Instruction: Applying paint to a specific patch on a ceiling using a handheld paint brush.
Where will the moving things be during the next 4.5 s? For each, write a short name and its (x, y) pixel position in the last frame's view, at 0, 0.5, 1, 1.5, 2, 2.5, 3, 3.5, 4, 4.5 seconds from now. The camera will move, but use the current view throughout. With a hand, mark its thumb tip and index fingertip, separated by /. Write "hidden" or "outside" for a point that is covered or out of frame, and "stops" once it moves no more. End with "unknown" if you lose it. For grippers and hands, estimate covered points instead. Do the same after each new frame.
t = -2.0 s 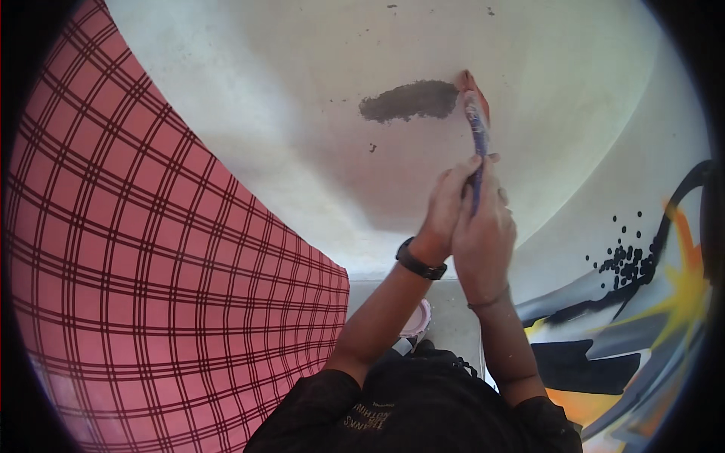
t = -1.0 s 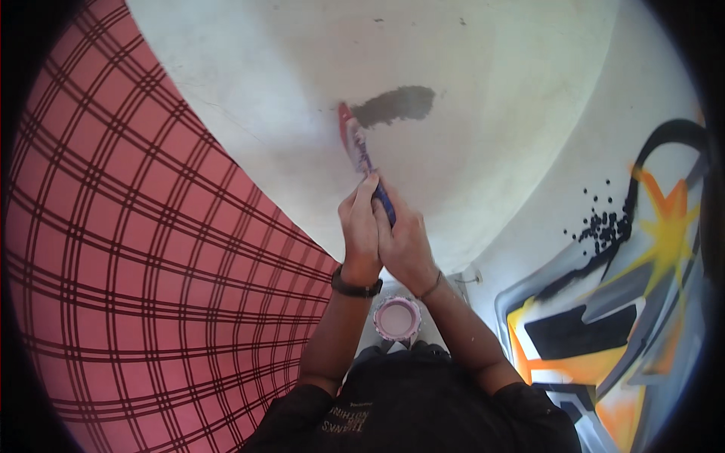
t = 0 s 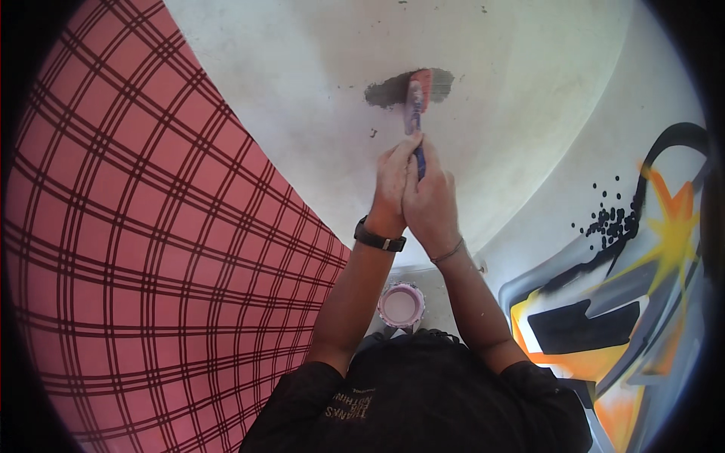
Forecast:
wide paint brush with blue handle and red bristles: (416, 111) (386, 116) (504, 118) (433, 109) (406, 117) (511, 120) (416, 115) (410, 125) (477, 116) (399, 121)
left hand: (413, 139)/(424, 149) (394, 139)/(412, 143) (499, 139)/(507, 153) (429, 134)/(439, 148) (415, 135)/(428, 141) (512, 139)/(517, 154) (416, 138)/(426, 152) (423, 146)/(436, 149) (473, 142)/(491, 151) (398, 148)/(414, 150)
right hand: (415, 159)/(423, 137) (408, 163)/(406, 139) (502, 161)/(510, 142) (434, 160)/(437, 140) (432, 162)/(428, 138) (515, 160)/(518, 142) (419, 165)/(423, 142) (439, 171)/(437, 148) (475, 165)/(482, 143) (404, 172)/(409, 145)

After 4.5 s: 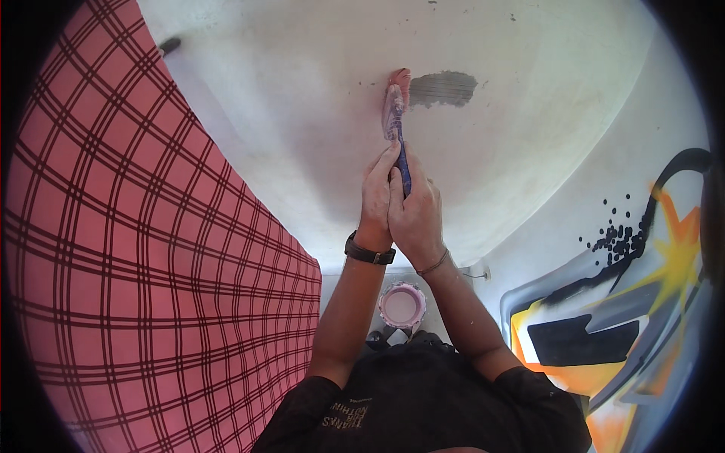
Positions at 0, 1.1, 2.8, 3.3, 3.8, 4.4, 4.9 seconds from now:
wide paint brush with blue handle and red bristles: (395, 119) (474, 119) (437, 119) (398, 124) (518, 125) (482, 116) (413, 102)
left hand: (392, 148)/(410, 150) (474, 143)/(483, 158) (439, 141)/(450, 157) (410, 144)/(424, 149) (524, 143)/(531, 156) (464, 144)/(477, 147) (428, 129)/(440, 134)
right hand: (397, 175)/(405, 145) (474, 169)/(483, 145) (443, 167)/(447, 145) (426, 172)/(423, 148) (534, 170)/(535, 152) (469, 161)/(480, 139) (435, 164)/(433, 135)

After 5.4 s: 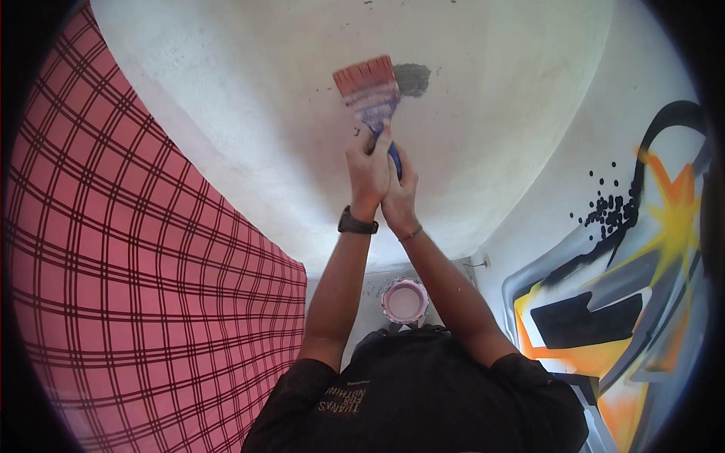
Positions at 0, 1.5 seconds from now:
wide paint brush with blue handle and red bristles: (374, 106) (376, 57)
left hand: (384, 129)/(388, 140) (394, 67)/(394, 96)
right hand: (386, 157)/(382, 142) (394, 90)/(379, 86)

